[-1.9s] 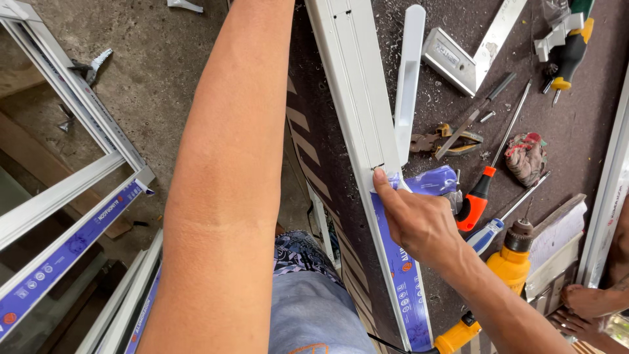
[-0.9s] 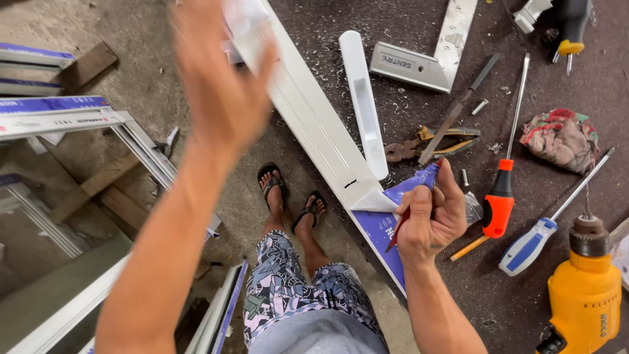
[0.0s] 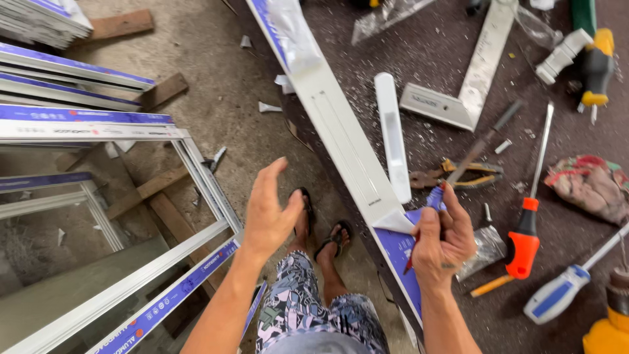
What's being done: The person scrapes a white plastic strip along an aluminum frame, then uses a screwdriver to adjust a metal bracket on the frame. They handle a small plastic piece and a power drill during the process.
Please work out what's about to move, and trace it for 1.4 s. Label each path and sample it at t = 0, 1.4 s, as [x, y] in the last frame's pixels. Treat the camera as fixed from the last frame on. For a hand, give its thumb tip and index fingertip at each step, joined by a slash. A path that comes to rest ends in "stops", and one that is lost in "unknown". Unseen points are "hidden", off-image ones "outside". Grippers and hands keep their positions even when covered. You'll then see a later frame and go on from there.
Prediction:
left hand: [301, 191]/[284, 159] [315, 126]/[294, 85]

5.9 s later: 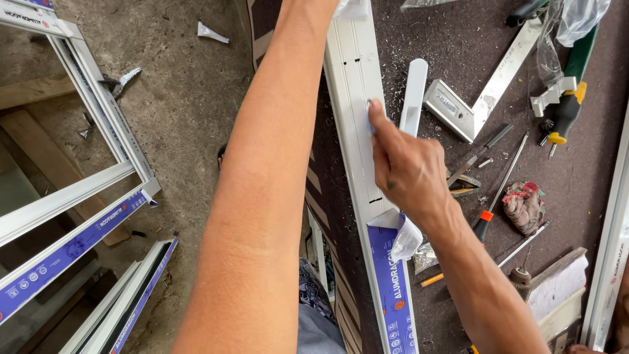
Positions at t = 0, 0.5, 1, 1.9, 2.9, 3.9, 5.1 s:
small red scoring blade wrapped in blue film: [372, 120] [395, 218] [447, 203] [472, 202] [477, 283] [511, 350] outside
right hand: [377, 135]/[371, 106] [397, 235]/[396, 206] [434, 213]/[465, 187] [463, 212]/[459, 200] [484, 313]/[449, 302] [513, 328]/[526, 337] outside/[447, 350]

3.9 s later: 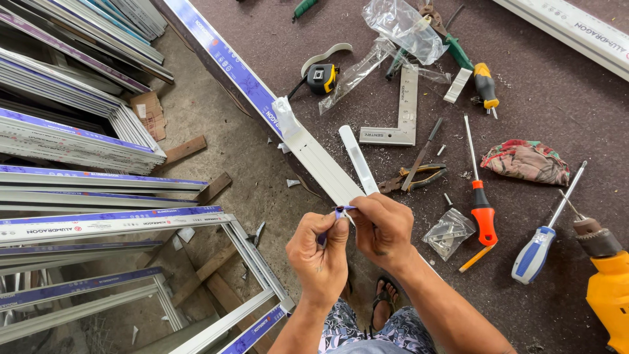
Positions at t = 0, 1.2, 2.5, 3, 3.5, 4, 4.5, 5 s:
small red scoring blade wrapped in blue film: [340, 212] [336, 230] [319, 240] [326, 254] [335, 244] [343, 220] [337, 232] [339, 242]
left hand: [345, 220]/[338, 224] [339, 232]/[325, 244] [333, 241]/[313, 257] [338, 259]/[311, 269] [340, 246]/[323, 265] [346, 233]/[340, 221] [365, 239]/[337, 243] [356, 249]/[341, 247]
right hand: [350, 204]/[352, 203] [343, 235]/[342, 243] [341, 243]/[322, 227] [338, 258]/[339, 265] [343, 243]/[348, 243] [350, 223]/[346, 214] [348, 234]/[347, 220] [350, 245]/[350, 241]

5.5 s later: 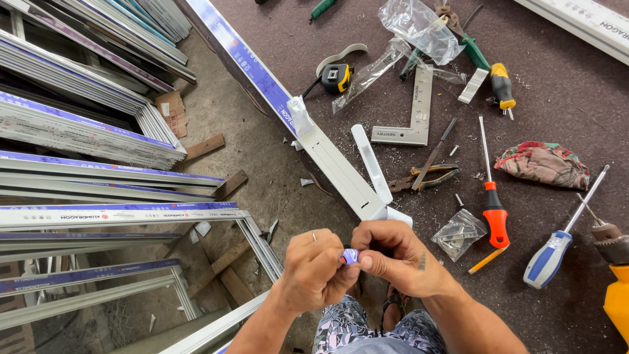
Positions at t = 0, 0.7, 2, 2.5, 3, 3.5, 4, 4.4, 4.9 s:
small red scoring blade wrapped in blue film: [349, 257] [342, 241] [323, 230] [312, 225] [348, 208] [347, 190] [352, 192] [376, 174] [370, 168]
left hand: [363, 261]/[341, 264] [352, 243]/[335, 255] [348, 240]/[337, 235] [361, 230]/[353, 221] [352, 217]/[350, 212] [352, 207]/[351, 200] [354, 202]/[355, 204] [369, 188]/[366, 185] [304, 127]/[272, 127]
right hand: [361, 258]/[367, 263] [350, 244]/[355, 245] [340, 239]/[345, 234] [330, 236]/[330, 229] [360, 226]/[358, 204] [359, 216]/[354, 186] [363, 208]/[353, 184] [384, 188]/[382, 169] [375, 174]/[367, 160]

